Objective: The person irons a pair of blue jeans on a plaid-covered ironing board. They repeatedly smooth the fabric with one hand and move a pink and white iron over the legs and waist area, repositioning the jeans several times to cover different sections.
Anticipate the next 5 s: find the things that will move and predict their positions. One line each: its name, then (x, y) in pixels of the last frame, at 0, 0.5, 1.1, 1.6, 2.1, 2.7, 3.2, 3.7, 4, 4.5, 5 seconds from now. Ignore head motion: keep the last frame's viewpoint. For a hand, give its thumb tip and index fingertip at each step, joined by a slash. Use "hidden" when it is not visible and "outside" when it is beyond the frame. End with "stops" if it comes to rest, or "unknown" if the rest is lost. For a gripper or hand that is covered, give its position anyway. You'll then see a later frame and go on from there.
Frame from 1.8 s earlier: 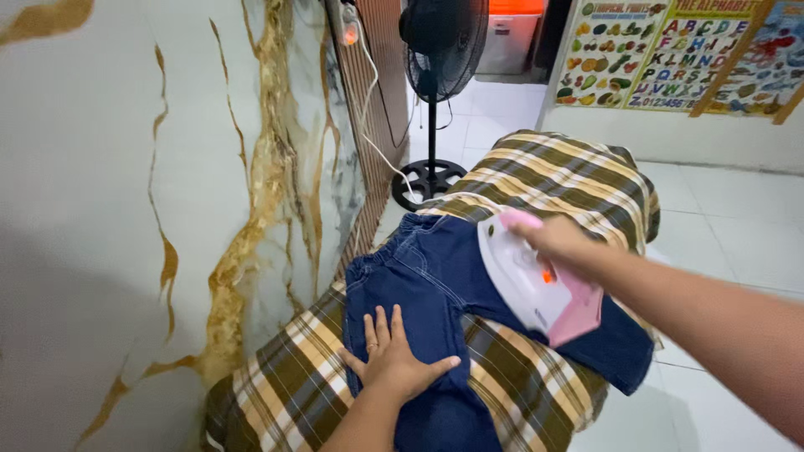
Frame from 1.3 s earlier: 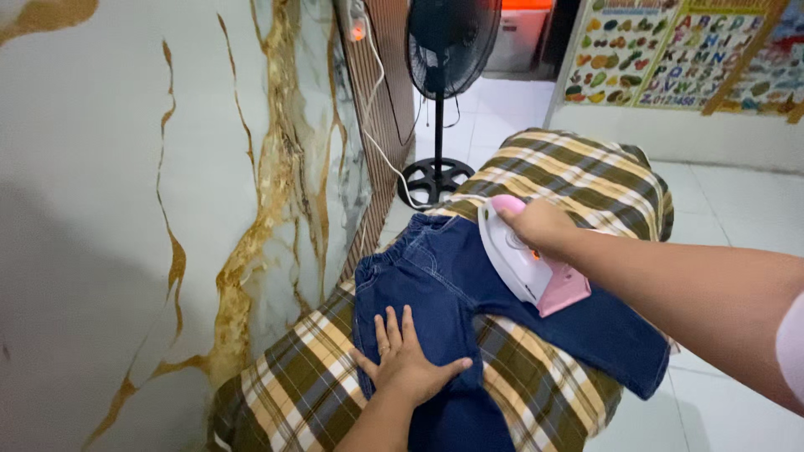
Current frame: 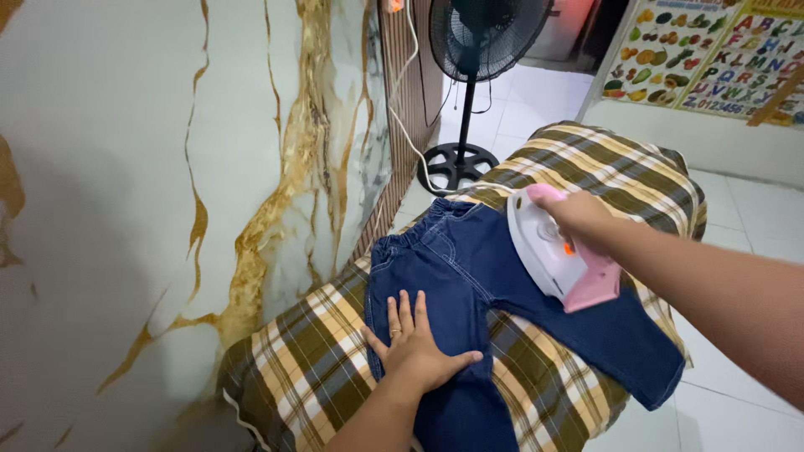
pink and white iron: (559, 249) (514, 260) (518, 277) (558, 318) (518, 263) (514, 278) (661, 301) (687, 284) (670, 271) (584, 294) (639, 292)
blue jeans: (477, 299) (477, 299) (477, 299) (477, 299) (477, 299) (477, 299) (449, 255) (424, 277) (426, 289) (393, 290) (445, 290)
left hand: (480, 360)/(413, 292) (483, 356)/(415, 292) (480, 356)/(413, 293) (483, 358)/(417, 294) (481, 357)/(415, 295) (451, 319)/(398, 287) (382, 202)/(384, 203) (510, 312)/(509, 263) (531, 312)/(512, 272) (349, 248)/(343, 264) (369, 265)/(343, 280)
right hand: (534, 192)/(550, 226) (486, 236)/(517, 242) (488, 248)/(522, 254) (522, 284)/(556, 291) (495, 228)/(527, 255) (469, 248)/(509, 257) (654, 246)/(672, 287) (678, 222)/(690, 261) (665, 214)/(684, 255) (570, 252)/(596, 279) (621, 242)/(643, 281)

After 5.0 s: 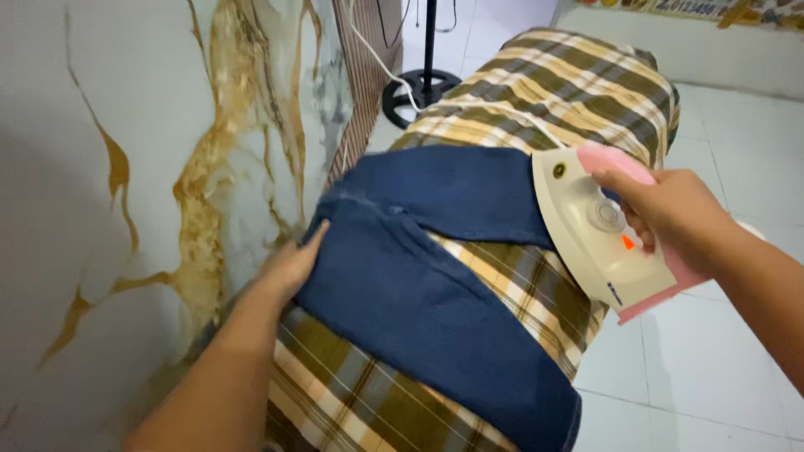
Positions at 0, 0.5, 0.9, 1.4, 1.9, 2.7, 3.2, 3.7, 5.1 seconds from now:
pink and white iron: (611, 230) (682, 209) (752, 198) (744, 172) (521, 235) (574, 208) (602, 242) (612, 253) (685, 224)
blue jeans: (408, 245) (392, 249) (422, 272) stops
left hand: (322, 225)/(297, 243) (387, 139)/(374, 147) (447, 159)/(419, 153) (626, 319)/(629, 276) (418, 238)/(391, 207) (421, 235)/(396, 206) (486, 215)/(443, 181) (484, 215)/(442, 182) (473, 214)/(436, 190)
right hand: (593, 176)/(615, 217) (671, 156)/(687, 196) (728, 144)/(759, 183) (722, 123)/(763, 159) (478, 206)/(515, 210) (540, 166)/(566, 194) (582, 213)/(608, 225) (601, 219)/(619, 252) (677, 185)/(686, 215)

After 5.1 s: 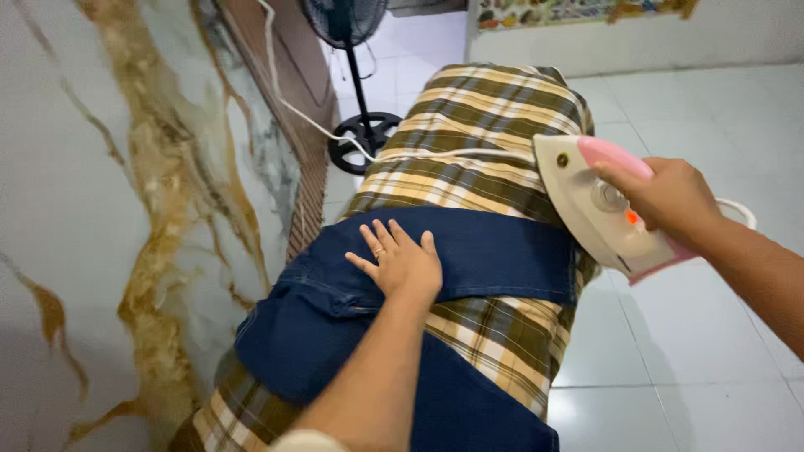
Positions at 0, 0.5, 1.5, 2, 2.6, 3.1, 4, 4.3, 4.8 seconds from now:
pink and white iron: (611, 206) (515, 233) (536, 196) (513, 92) (499, 128) stops
blue jeans: (396, 308) (396, 308) (396, 308) (396, 308) (396, 308) (354, 363) (412, 206) (444, 249) (463, 244)
left hand: (425, 238)/(386, 223) (415, 273)/(371, 249) (319, 294)/(282, 283) (313, 292)/(277, 282) (310, 318)/(264, 319) (324, 280)/(285, 260) (291, 224)/(325, 227) (366, 349)/(311, 308) (392, 437)/(380, 439)
right hand: (595, 171)/(614, 194) (492, 199)/(529, 220) (515, 185)/(553, 184) (468, 129)/(487, 115) (423, 209)/(436, 188) (340, 293)/(366, 299) (581, 50)/(538, 65) (540, 265)/(523, 289) (526, 307)/(553, 313)

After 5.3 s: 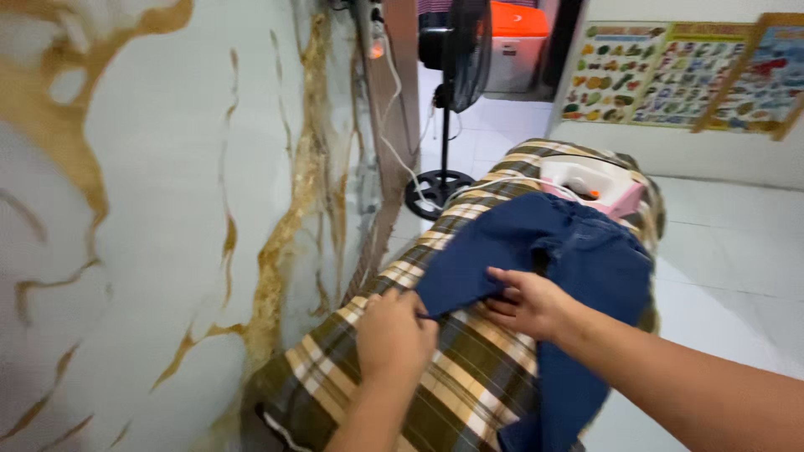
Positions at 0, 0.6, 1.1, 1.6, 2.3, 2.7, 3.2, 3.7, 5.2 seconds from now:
pink and white iron: (590, 186) (590, 186) (590, 186) (590, 186) (602, 162) (563, 86) (486, 284) (530, 132) (510, 276)
blue jeans: (550, 274) (553, 263) (559, 279) (559, 279) (559, 279) (559, 279) (559, 283) (554, 278) (560, 297)
left hand: (423, 322)/(416, 317) (387, 307)/(373, 314) (422, 316)/(398, 302) (476, 311)/(456, 283) (475, 307)/(457, 280) (447, 296)/(433, 286) (409, 345)/(379, 351) (411, 355)/(398, 363) (400, 361)/(395, 372)
right hand: (492, 276)/(490, 281) (558, 221)/(551, 230) (513, 261)/(524, 255) (536, 216)/(535, 201) (584, 175)/(585, 174) (567, 98)/(562, 77) (459, 297)/(485, 265) (526, 74)/(530, 98) (479, 284)/(500, 264)

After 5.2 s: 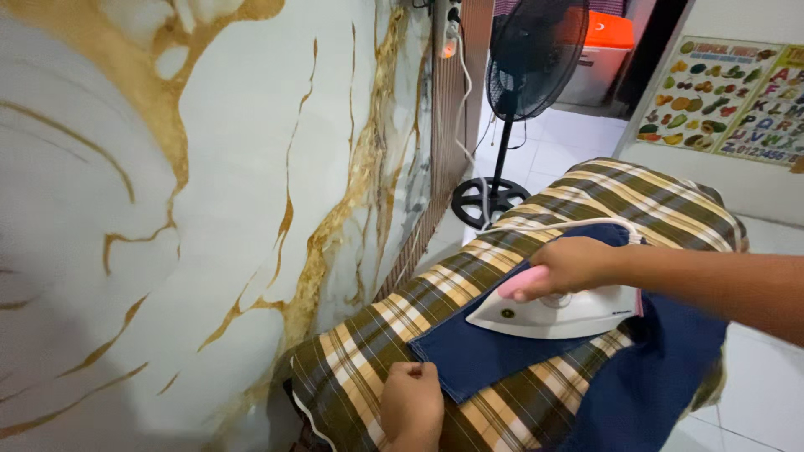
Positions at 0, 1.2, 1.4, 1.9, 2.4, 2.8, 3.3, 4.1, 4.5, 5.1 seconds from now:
pink and white iron: (555, 301) (504, 330) (502, 341) (474, 353) (454, 352) (527, 326) (552, 314) (572, 291) (579, 281) (593, 267)
blue jeans: (609, 333) (600, 329) (601, 324) (601, 324) (601, 324) (601, 324) (589, 326) (575, 333) (581, 326) (602, 310)
left hand: (427, 369)/(420, 379) (442, 391)/(431, 400) (420, 383)/(415, 398) (354, 395)/(332, 407) (343, 372)/(331, 375) (391, 346)/(372, 353) (449, 392)/(422, 389) (422, 371)/(412, 379) (425, 374)/(413, 379) (499, 350)/(475, 313)
right hand: (519, 304)/(543, 287) (459, 317)/(504, 310) (451, 323)/(487, 306) (421, 327)/(465, 317) (409, 355)/(443, 335) (472, 317)/(516, 313) (501, 299)/(542, 293) (517, 259)/(556, 271) (527, 258)/(567, 268) (541, 247)/(580, 252)

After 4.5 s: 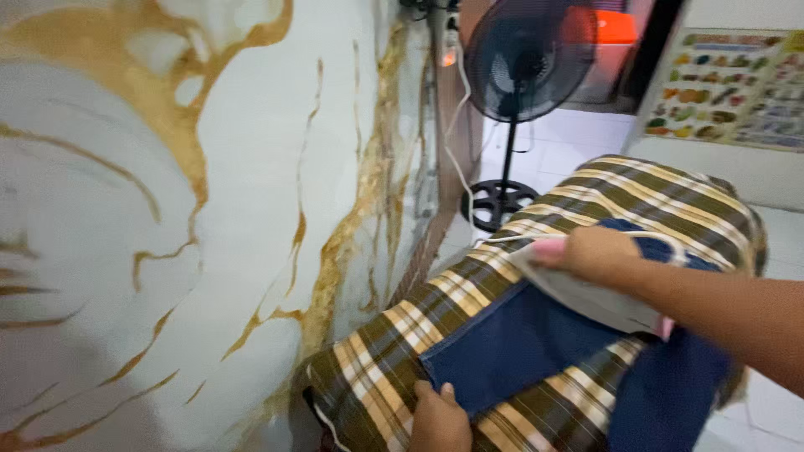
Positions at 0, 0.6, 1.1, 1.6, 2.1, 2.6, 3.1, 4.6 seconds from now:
pink and white iron: (593, 286) (607, 273) (600, 270) (616, 273) (634, 307) (677, 317) (621, 320) (608, 274)
blue jeans: (597, 333) (616, 317) stops
left hand: (443, 387)/(431, 392) (516, 359)/(490, 324) (515, 357)/(489, 323) (516, 359)/(490, 322) (513, 360)/(489, 324) (515, 356)/(490, 323) (530, 347)/(507, 308) (526, 356)/(503, 319)
right hand: (538, 265)/(580, 273) (553, 253)/(592, 256) (553, 254)/(593, 256) (564, 244)/(606, 254) (594, 269)/(625, 280) (625, 270)/(660, 284) (580, 273)/(613, 281) (571, 223)/(592, 243)

